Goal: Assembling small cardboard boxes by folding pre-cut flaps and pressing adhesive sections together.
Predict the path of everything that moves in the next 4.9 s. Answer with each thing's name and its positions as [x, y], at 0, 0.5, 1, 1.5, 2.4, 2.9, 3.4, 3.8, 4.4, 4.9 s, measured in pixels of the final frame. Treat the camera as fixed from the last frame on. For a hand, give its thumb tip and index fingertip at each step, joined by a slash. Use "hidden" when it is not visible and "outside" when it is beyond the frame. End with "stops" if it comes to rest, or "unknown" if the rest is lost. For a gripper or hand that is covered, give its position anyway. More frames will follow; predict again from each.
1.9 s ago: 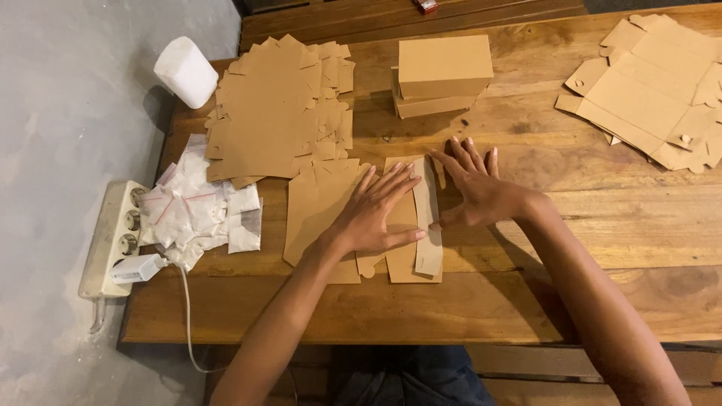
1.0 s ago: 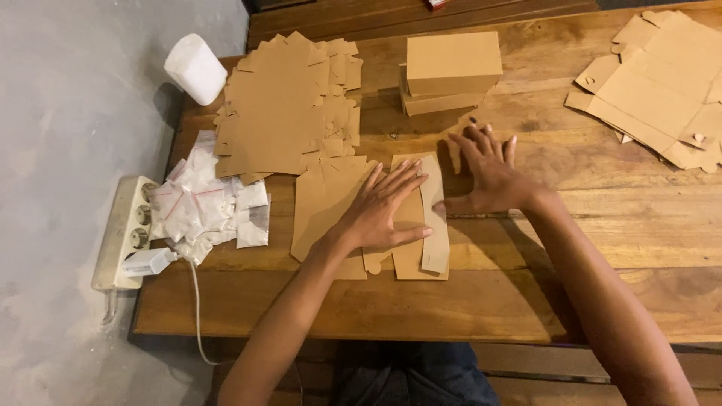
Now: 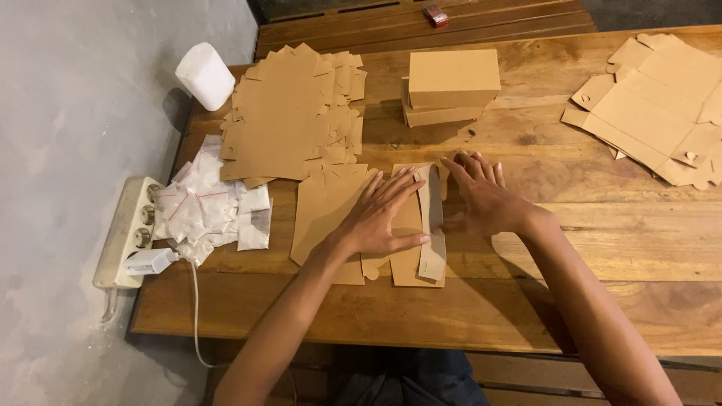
flat die-cut cardboard box blank: [369, 224] [369, 224] [369, 224] [369, 223] [369, 223] [372, 223] [396, 211] [385, 156] [367, 169] [366, 191]
left hand: [430, 244]/[426, 184] [430, 243]/[426, 182] [429, 245]/[426, 183] [429, 245]/[426, 183] [429, 243]/[425, 178] [423, 228]/[412, 163] [406, 207]/[407, 201] [385, 207]/[407, 185] [316, 159]/[325, 158] [391, 226]/[397, 176]
right hand: [460, 231]/[438, 159] [437, 269]/[431, 169] [435, 212]/[457, 143] [438, 184]/[460, 148] [437, 250]/[437, 171] [420, 214]/[447, 169] [454, 186]/[449, 169] [467, 161]/[471, 169] [392, 250]/[383, 255] [401, 255]/[394, 248]

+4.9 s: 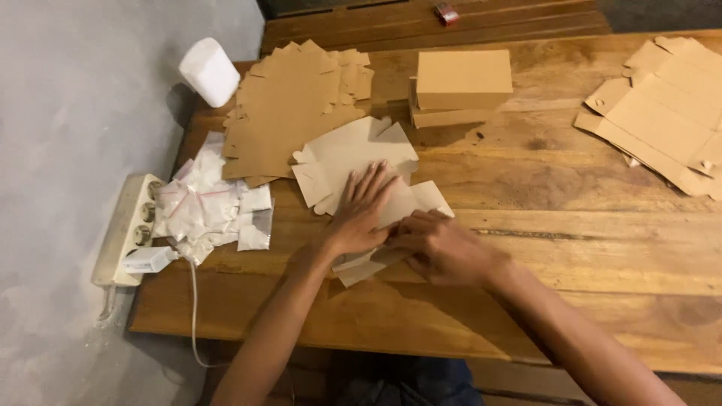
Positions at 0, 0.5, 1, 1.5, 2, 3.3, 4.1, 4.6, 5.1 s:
flat die-cut cardboard box blank: [367, 194] [366, 201] [367, 203] [370, 201] [370, 198] [364, 197] [373, 197] [376, 208] [383, 222]
left hand: [392, 230]/[399, 178] [407, 247]/[396, 177] [409, 250]/[395, 178] [428, 241]/[436, 211] [426, 239]/[432, 219] [421, 244]/[421, 223] [408, 258]/[398, 184] [409, 279]/[399, 191] [412, 298]/[406, 201]
right hand: [402, 261]/[395, 254] [448, 229]/[431, 211] [449, 217]/[442, 210] [457, 232]/[442, 203] [435, 250]/[431, 171] [426, 256]/[403, 201] [423, 269]/[412, 182] [424, 267]/[403, 196] [444, 153]/[438, 137]

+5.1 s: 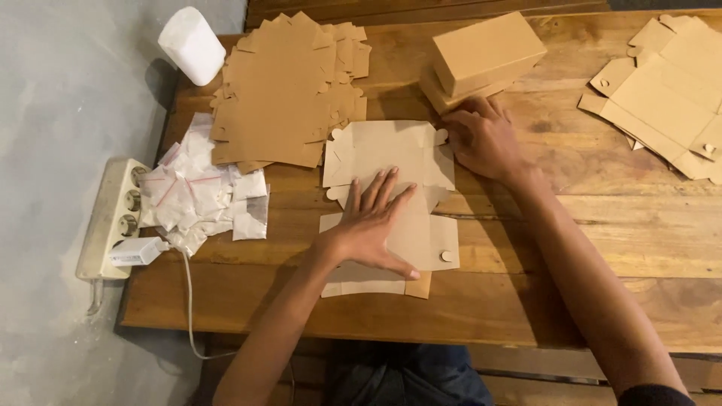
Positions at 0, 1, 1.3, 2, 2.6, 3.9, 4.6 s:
flat die-cut cardboard box blank: [389, 208] [410, 200] [414, 200] stops
left hand: [419, 286]/[413, 186] [432, 273]/[431, 195] [433, 275]/[433, 195] [429, 273]/[434, 172] [430, 274]/[435, 194] [427, 271]/[438, 187] [427, 268]/[434, 175]
right hand: [449, 136]/[444, 119] [435, 278]/[426, 170] [436, 288]/[430, 172] [419, 306]/[402, 181] [430, 294]/[418, 166] [442, 272]/[434, 154] [413, 318]/[395, 196]

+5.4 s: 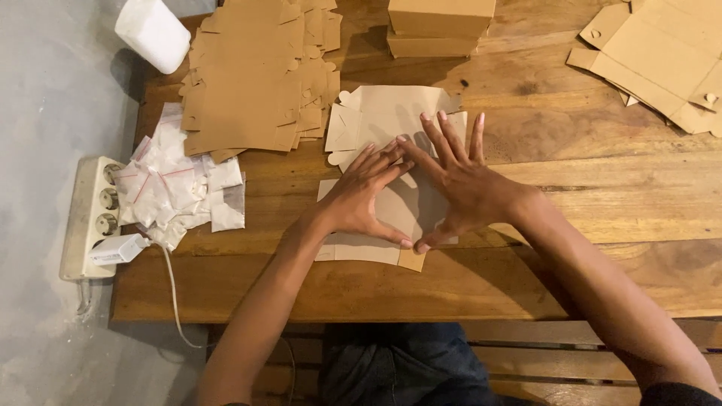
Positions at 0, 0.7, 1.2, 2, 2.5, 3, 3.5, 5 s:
flat die-cut cardboard box blank: [391, 176] [391, 176] [390, 175] [391, 174] [392, 174] [391, 174] [392, 173] [372, 172]
left hand: [407, 251]/[416, 158] [407, 248]/[417, 156] [407, 249]/[415, 157] [407, 248]/[416, 159] [409, 250]/[408, 147] [410, 253]/[414, 164] [409, 252]/[411, 165] [324, 271]/[303, 246]
right hand: [417, 258]/[396, 138] [416, 263]/[394, 141] [415, 265]/[391, 143] [416, 256]/[399, 137] [405, 278]/[376, 160] [404, 274]/[386, 156] [400, 287]/[374, 169] [373, 245]/[354, 194]

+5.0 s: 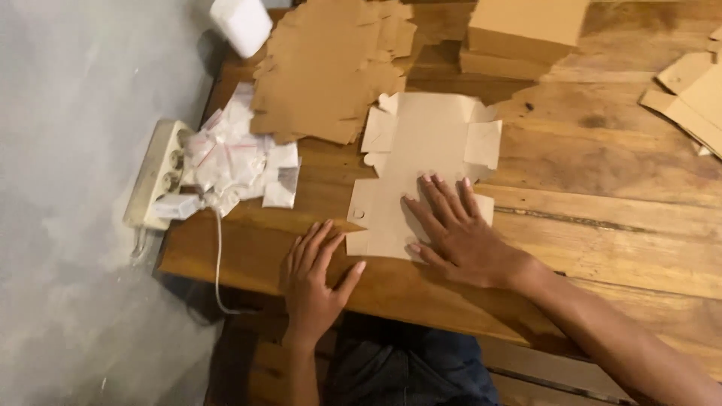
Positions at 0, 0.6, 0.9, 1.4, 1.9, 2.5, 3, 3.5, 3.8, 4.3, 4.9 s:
flat die-cut cardboard box blank: [425, 177] [439, 166] [441, 163] stops
left hand: [361, 263]/[345, 235] [407, 255]/[410, 238] [405, 233]/[413, 195] [406, 250]/[431, 152] [411, 252]/[433, 155] [412, 248]/[434, 153] [409, 247]/[435, 151] [411, 248]/[436, 150] [411, 253]/[437, 152] [410, 238]/[432, 157] [414, 254]/[437, 150]
right hand: [413, 248]/[403, 195] [429, 222]/[431, 188] [416, 239]/[423, 183] stops

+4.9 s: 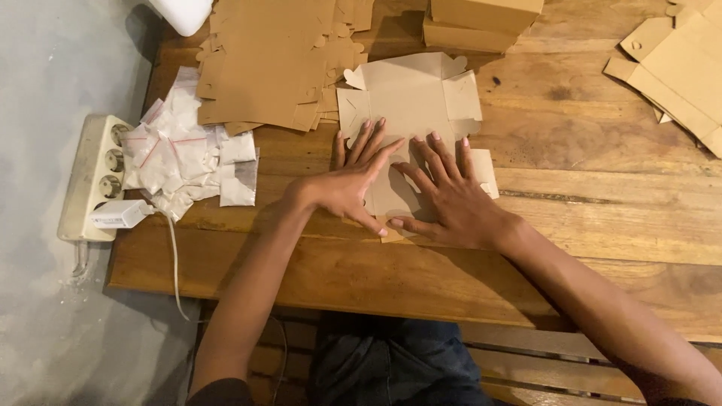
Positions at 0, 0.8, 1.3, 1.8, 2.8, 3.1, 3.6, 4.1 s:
left hand: [388, 245]/[405, 132] [384, 231]/[397, 150] [382, 237]/[405, 137] [384, 246]/[405, 135] [383, 229]/[404, 141] [387, 245]/[404, 151] [377, 242]/[387, 228] [377, 212]/[361, 202]
right hand: [392, 226]/[394, 166] [393, 227]/[395, 168] [394, 228]/[396, 167] [393, 227]/[396, 167] [393, 226]/[393, 168] [416, 206]/[400, 175] [472, 217]/[450, 211] [491, 193]/[492, 183]

